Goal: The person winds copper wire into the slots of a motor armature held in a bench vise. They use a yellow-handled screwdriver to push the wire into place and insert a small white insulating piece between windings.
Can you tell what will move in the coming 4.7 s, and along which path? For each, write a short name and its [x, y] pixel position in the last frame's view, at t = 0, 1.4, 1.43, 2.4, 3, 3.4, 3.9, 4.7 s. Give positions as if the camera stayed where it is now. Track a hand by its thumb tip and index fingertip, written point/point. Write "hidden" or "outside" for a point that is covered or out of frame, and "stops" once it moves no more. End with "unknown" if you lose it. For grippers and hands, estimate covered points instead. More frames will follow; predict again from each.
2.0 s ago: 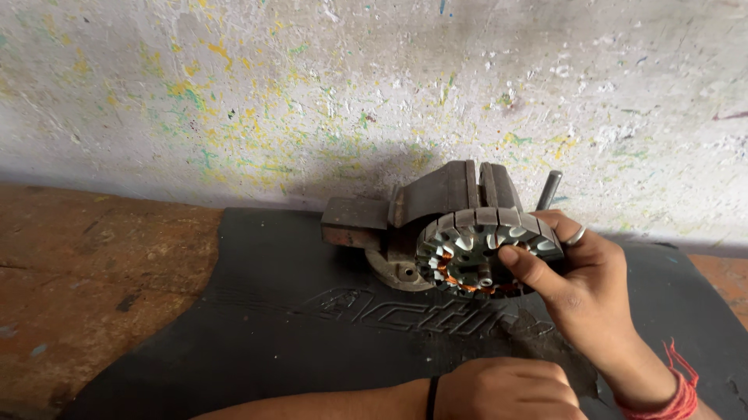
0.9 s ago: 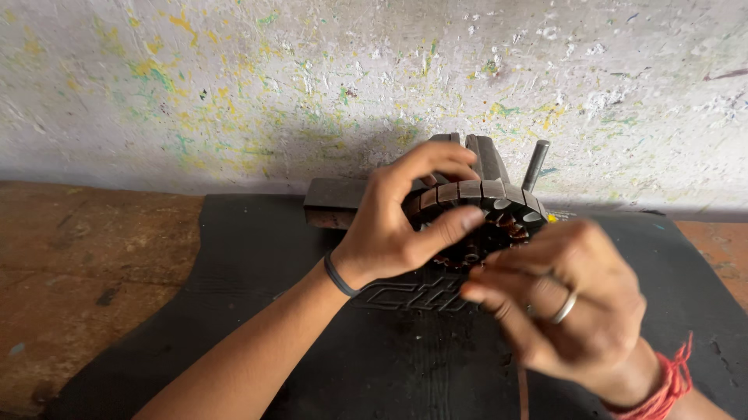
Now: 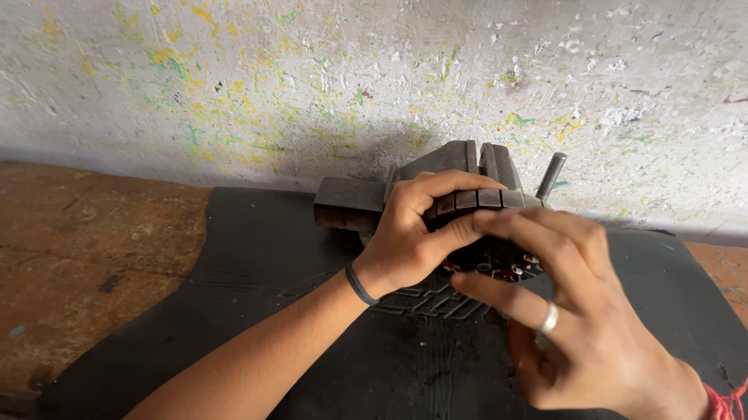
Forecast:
thin copper wire: hidden [488, 267] [487, 269] [490, 253] [484, 283] [479, 293] [499, 344] hidden
left hand: [490, 223]/[496, 193] [458, 204]/[479, 197] [459, 204]/[480, 198] [462, 198]/[478, 195] [462, 205]/[480, 197] [460, 205]/[488, 194] [495, 232]/[488, 207] [499, 239]/[493, 216]
right hand: [534, 319]/[477, 283] [499, 378]/[488, 351] [496, 378]/[486, 351] [505, 394]/[474, 376] [509, 256]/[494, 234] [509, 261]/[485, 236] [507, 296]/[509, 278] [617, 207]/[609, 200]

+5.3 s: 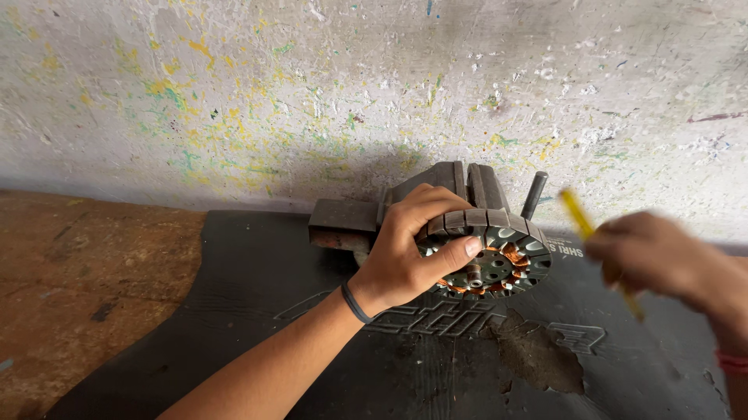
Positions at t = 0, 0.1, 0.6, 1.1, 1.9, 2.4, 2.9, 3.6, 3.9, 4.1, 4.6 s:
yellow-handled screwdriver: [615, 275] [673, 195] [636, 271] [625, 269] [606, 285] [593, 278] [617, 308] [618, 287] [658, 243] [656, 235] [654, 258]
left hand: [477, 248]/[478, 223] [476, 247]/[475, 226] [477, 244]/[475, 225] [477, 245]/[475, 227] [487, 245]/[475, 228] [486, 251]/[479, 224] [485, 250]/[477, 224] [488, 254]/[477, 228] [447, 221]/[473, 216] [400, 178]/[434, 191] [383, 162]/[413, 173]
right hand: [597, 243]/[596, 252] [684, 181]/[659, 184] [714, 325]/[639, 282] [664, 295]/[627, 248] [577, 275]/[579, 260] [555, 261]/[562, 245] [563, 275]/[571, 268] [577, 264]/[593, 261] [651, 242]/[647, 236] [661, 239]/[652, 232] [687, 287]/[666, 270]

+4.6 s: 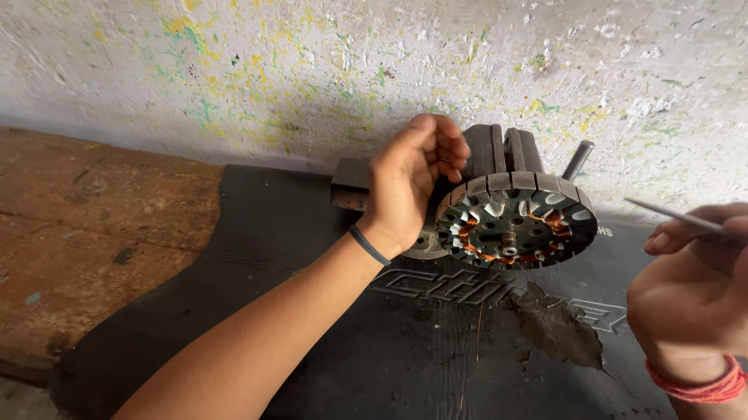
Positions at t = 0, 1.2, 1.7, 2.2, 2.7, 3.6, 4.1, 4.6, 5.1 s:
yellow-handled screwdriver: [707, 225] [656, 312] [650, 316] outside [613, 237] [580, 292] stops
thin copper wire: [480, 321] [480, 321] [480, 321] [480, 321] [480, 321] [488, 317] [508, 239] [562, 301] [603, 265]
left hand: [422, 122]/[451, 136] [499, 187]/[507, 180] [505, 194]/[516, 185] [485, 175]/[507, 178] [481, 215]/[489, 179] [476, 244]/[497, 227] [473, 251]/[495, 233] [501, 253]/[537, 229] [541, 270]/[550, 236]
right hand: [729, 262]/[708, 245] [607, 254]/[609, 256] [596, 252]/[594, 258] outside [589, 237]/[599, 246] [580, 238]/[576, 220] [546, 256]/[517, 234] [578, 276]/[581, 271] [618, 217]/[623, 208]

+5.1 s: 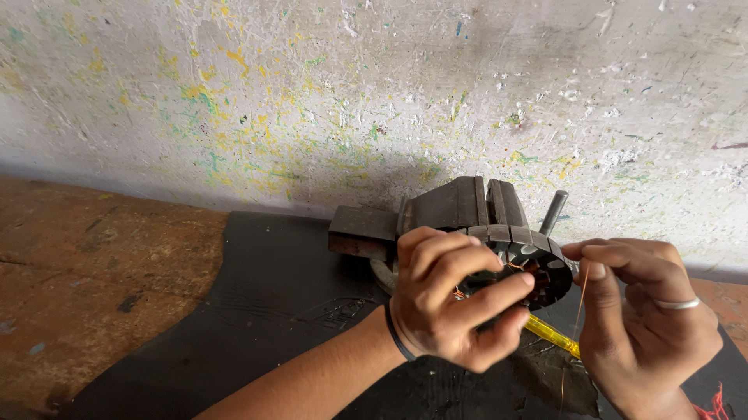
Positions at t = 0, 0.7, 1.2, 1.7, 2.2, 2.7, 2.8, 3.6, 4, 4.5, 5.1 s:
thin copper wire: [580, 309] [520, 321] [518, 321] [505, 355] [508, 354] [513, 347] stops
left hand: [522, 313]/[528, 280] [524, 300]/[508, 312] [518, 303]/[513, 303] [511, 276]/[511, 262] [513, 274]/[511, 261] [515, 274]/[515, 260] [513, 273]/[514, 260] [513, 273]/[501, 266] [513, 278]/[503, 272] [503, 277]/[493, 273] [507, 275]/[490, 271]
right hand: [594, 260]/[598, 251] [563, 256]/[568, 252] [537, 272]/[545, 244] [554, 277]/[553, 262] [553, 264]/[569, 256] [538, 267]/[559, 242] [539, 266]/[559, 243] [548, 261]/[549, 228] [556, 260]/[552, 227] [545, 265]/[536, 225] [544, 266]/[526, 230]

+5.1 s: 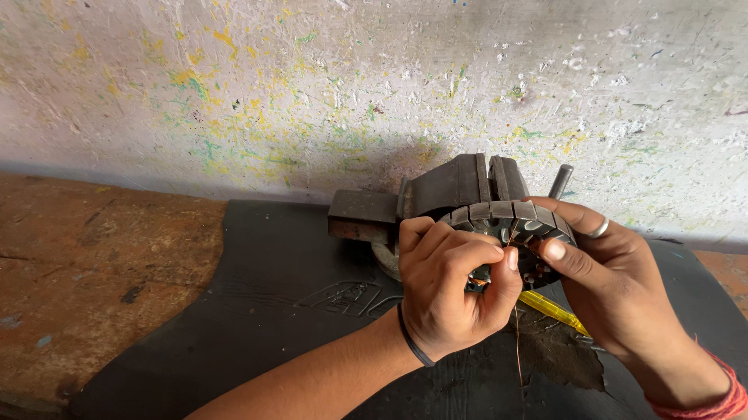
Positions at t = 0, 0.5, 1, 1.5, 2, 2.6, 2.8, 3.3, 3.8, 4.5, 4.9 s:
thin copper wire: [517, 329] [517, 331] [525, 336] [521, 365] [519, 276] [525, 282] [531, 303] [558, 359] [616, 418] outside [500, 297]
left hand: [512, 255]/[494, 251] [511, 256]/[495, 253] [533, 266]/[516, 269] [512, 285]/[506, 296] [543, 327]/[520, 341] [588, 393]/[553, 388] [576, 419]/[579, 414] outside outside [513, 222]/[515, 176] [524, 252]/[524, 211]
right hand: [550, 245]/[531, 209] [555, 247]/[530, 220] [552, 248]/[528, 226] [542, 248]/[527, 235] [533, 262]/[529, 246] [537, 256]/[559, 194] [522, 252]/[561, 200] [517, 254]/[557, 198] [507, 269]/[517, 252] [527, 308]/[541, 310] [467, 417]/[473, 410]

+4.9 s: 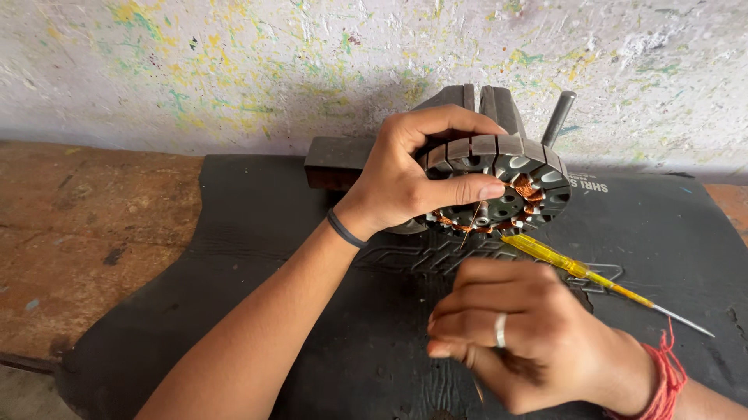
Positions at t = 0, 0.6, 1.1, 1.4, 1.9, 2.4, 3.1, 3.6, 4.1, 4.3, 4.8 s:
thin copper wire: [467, 233] [444, 264] [430, 299] [431, 298] [426, 263] [448, 264] [476, 205] [438, 272] [511, 267] [495, 210] [515, 195]
left hand: [494, 192]/[494, 152] [489, 188]/[490, 149] [477, 172]/[489, 148] [464, 156]/[488, 147] [467, 166]/[486, 147] [472, 189]/[477, 154] [461, 175]/[475, 155] [467, 181]/[476, 156] [478, 193]/[481, 156] [479, 196]/[483, 154] [482, 196]/[488, 144]
right hand: [437, 343]/[442, 335] [470, 355]/[441, 346] [474, 243]/[454, 213] [467, 243]/[456, 218] [463, 236]/[466, 222] [436, 383]/[449, 364] [479, 295]/[486, 288] [473, 281]/[447, 246] [490, 243]/[498, 240] [502, 243]/[515, 248] [558, 188]/[555, 182]

